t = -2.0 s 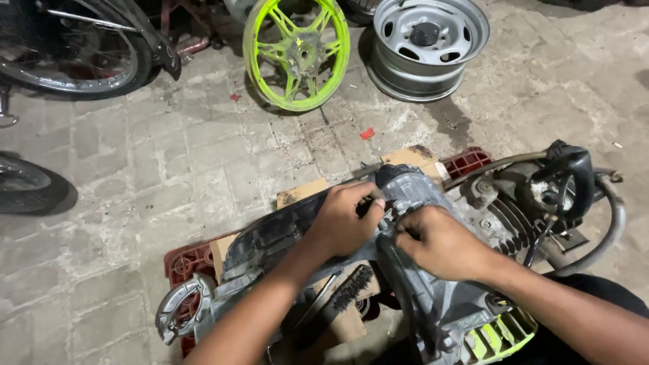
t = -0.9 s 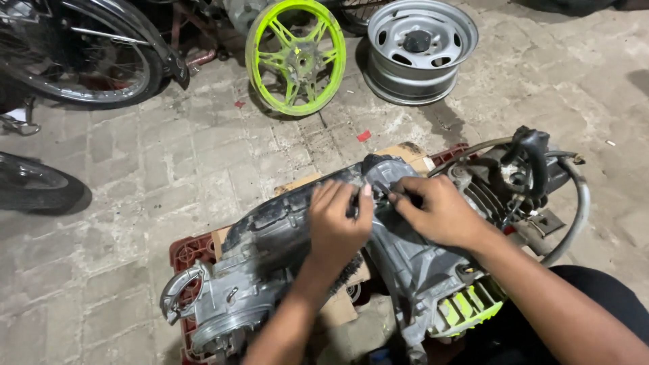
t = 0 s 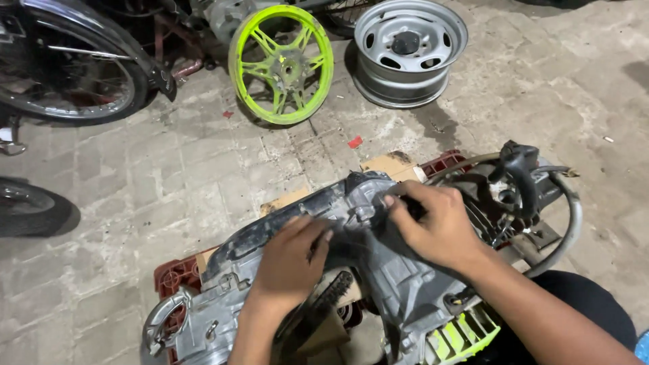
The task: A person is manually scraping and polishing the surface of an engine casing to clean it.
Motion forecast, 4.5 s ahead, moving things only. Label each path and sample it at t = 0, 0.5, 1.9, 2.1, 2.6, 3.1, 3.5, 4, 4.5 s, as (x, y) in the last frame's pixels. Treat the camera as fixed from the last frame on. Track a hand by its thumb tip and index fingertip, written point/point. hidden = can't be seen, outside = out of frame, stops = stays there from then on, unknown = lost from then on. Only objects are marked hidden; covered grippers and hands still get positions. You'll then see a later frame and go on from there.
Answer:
small dark piece of sandpaper: (316, 244) (336, 238) hidden (334, 241) (335, 237) hidden hidden hidden hidden
left hand: (328, 237)/(331, 222) (337, 236)/(340, 226) (339, 234)/(338, 231) (343, 236)/(342, 229) (335, 234)/(336, 225) stops
right hand: (393, 203)/(396, 201) (383, 193)/(390, 191) (383, 193)/(384, 186) stops

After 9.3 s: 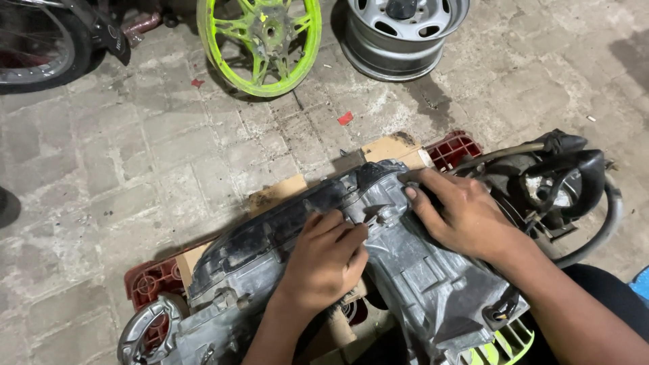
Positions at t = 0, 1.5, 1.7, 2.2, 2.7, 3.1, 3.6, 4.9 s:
left hand: (360, 243)/(364, 240) (353, 239)/(355, 237) (355, 240)/(358, 239) (358, 235)/(362, 228) (349, 232)/(354, 230) (358, 235)/(364, 223) (370, 245)/(374, 238) (361, 238)/(368, 229)

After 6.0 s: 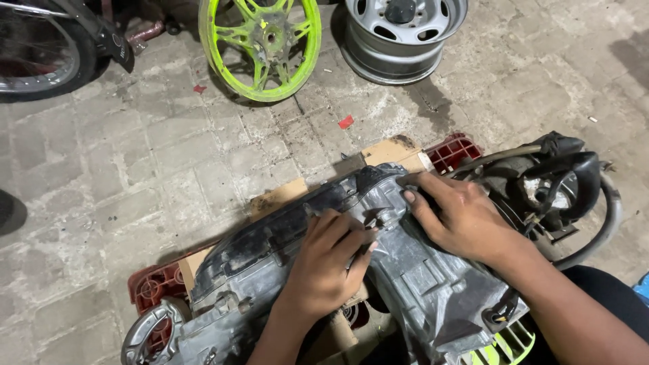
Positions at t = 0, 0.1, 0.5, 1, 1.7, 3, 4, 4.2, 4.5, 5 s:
small dark piece of sandpaper: (363, 249) (364, 249) (366, 246) (353, 253) (354, 247) (339, 244) (367, 226) (368, 227) (368, 229) (363, 231)
left hand: (371, 251)/(372, 239) (373, 250)/(375, 236) (369, 246)/(373, 237) (372, 244)/(372, 229) (361, 245)/(367, 233) (352, 233)/(354, 218) (357, 241)/(369, 225) (360, 238)/(369, 224) (361, 237)/(369, 222) (351, 240)/(363, 224)

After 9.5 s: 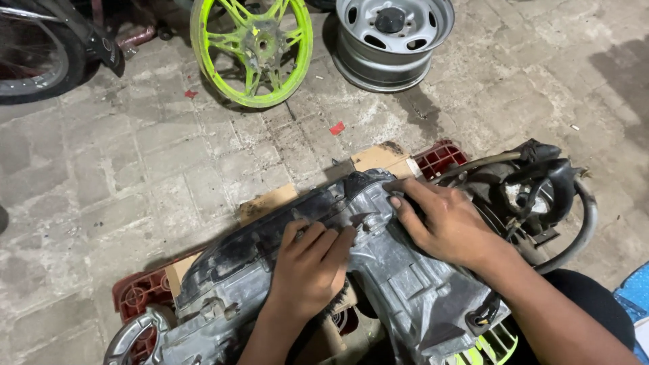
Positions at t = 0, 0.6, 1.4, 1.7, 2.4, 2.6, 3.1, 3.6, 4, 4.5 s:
left hand: (343, 247)/(351, 229) (339, 243)/(348, 236) (350, 247)/(352, 241) (349, 251)/(354, 241) (345, 247)/(347, 244) (344, 244)/(350, 240) (351, 249)/(352, 236) (352, 250)/(352, 241) (352, 249)/(351, 244) (350, 249)/(353, 239)

